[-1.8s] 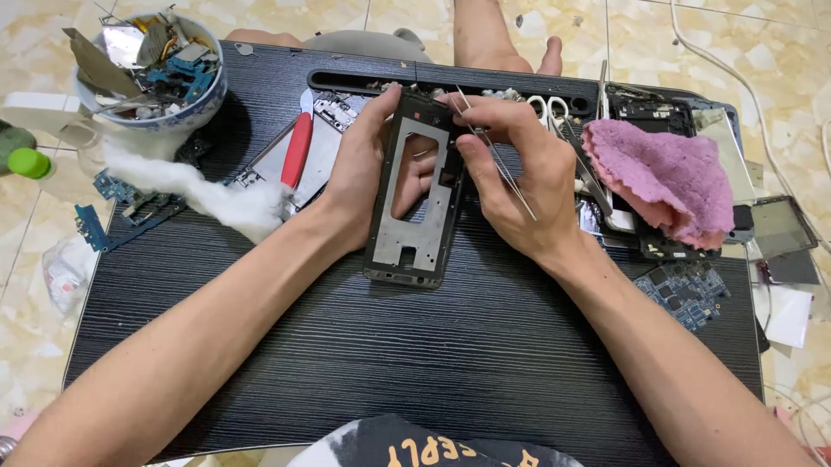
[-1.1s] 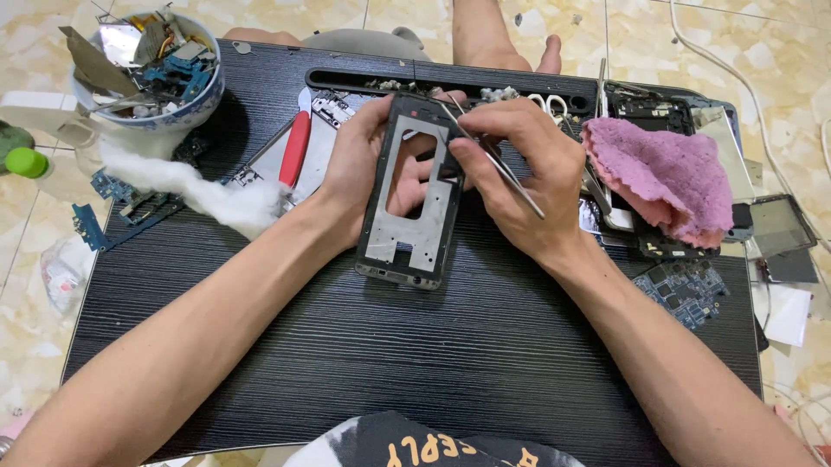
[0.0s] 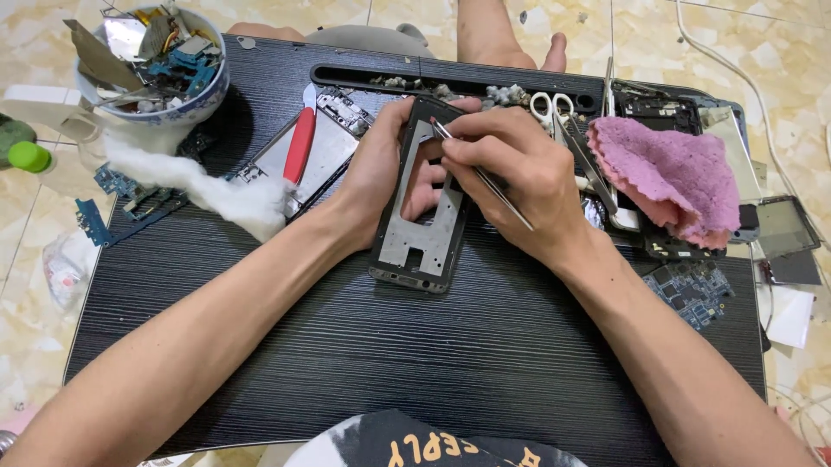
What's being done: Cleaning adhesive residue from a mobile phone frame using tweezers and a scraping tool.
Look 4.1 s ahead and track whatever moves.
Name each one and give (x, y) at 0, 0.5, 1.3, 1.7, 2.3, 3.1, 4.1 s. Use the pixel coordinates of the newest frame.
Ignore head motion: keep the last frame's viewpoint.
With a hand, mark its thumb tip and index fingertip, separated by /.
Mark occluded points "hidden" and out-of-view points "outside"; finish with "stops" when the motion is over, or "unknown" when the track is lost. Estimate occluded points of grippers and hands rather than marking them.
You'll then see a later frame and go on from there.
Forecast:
metal tweezers: (483, 175) (490, 170) (494, 172) (491, 174) (492, 173) (495, 175) (513, 154)
right hand: (449, 164)/(449, 149) (451, 161)/(454, 143) (454, 158)/(459, 144) (452, 159)/(455, 149) (452, 158)/(458, 151) (453, 164)/(457, 152) (470, 135)/(488, 149)

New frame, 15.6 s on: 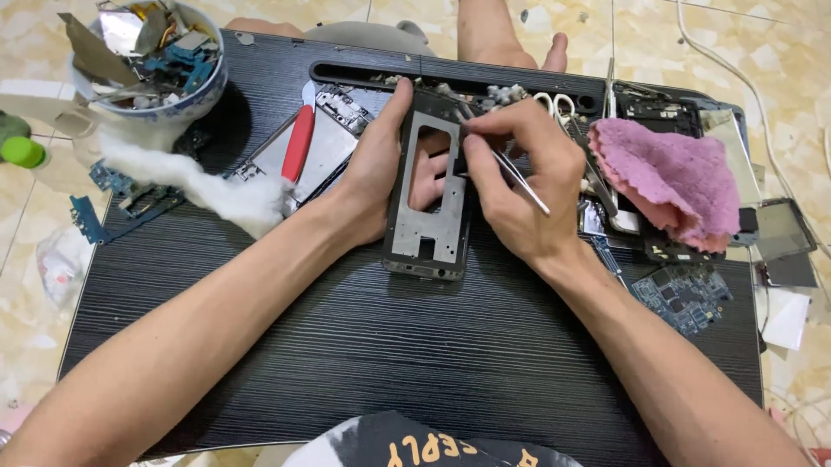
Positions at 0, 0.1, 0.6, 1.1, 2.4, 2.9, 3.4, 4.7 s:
left hand: (405, 82)/(471, 112) (405, 82)/(465, 107) (400, 81)/(472, 91) stops
right hand: (474, 141)/(475, 129) (472, 147)/(483, 130) (475, 149)/(488, 140) (475, 149)/(485, 146) (475, 151)/(486, 148) (478, 151)/(491, 154) (475, 147)/(483, 150) (471, 143)/(486, 139)

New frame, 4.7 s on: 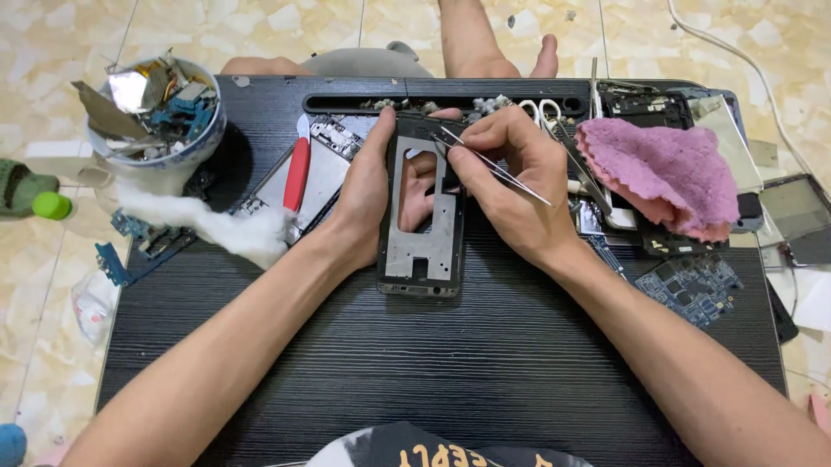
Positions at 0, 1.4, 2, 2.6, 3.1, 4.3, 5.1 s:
metal tweezers: (495, 167) (493, 170) (492, 167) (500, 163) (512, 163) (516, 166) (511, 157)
right hand: (457, 158)/(471, 154) (459, 153)/(466, 147) (461, 150)/(469, 144) (458, 149)/(469, 143) (469, 145)/(480, 148) (475, 149)/(487, 152) (470, 156)/(477, 130)

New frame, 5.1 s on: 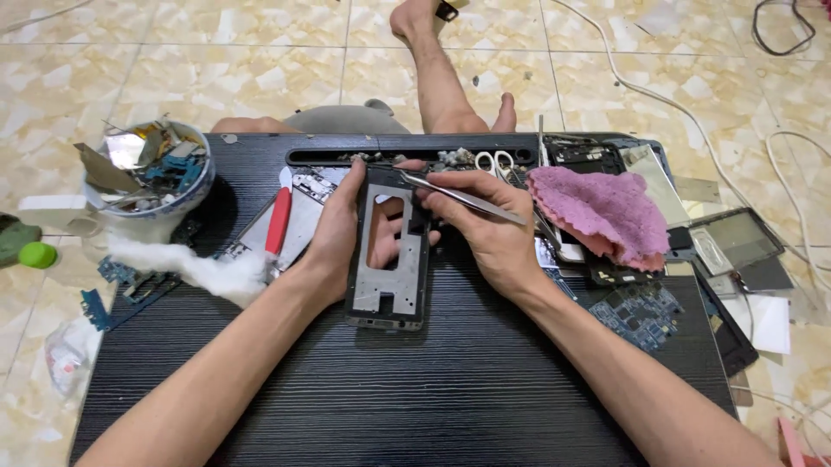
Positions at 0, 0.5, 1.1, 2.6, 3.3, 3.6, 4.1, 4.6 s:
metal tweezers: (461, 197) (478, 189) (483, 195) (474, 193) stops
right hand: (424, 199)/(429, 176) (432, 188)/(438, 176) (436, 189)/(443, 181) (427, 186)/(436, 184) (428, 188)/(439, 182) (423, 186)/(442, 187) (423, 187)/(442, 186) (429, 182)/(444, 187)

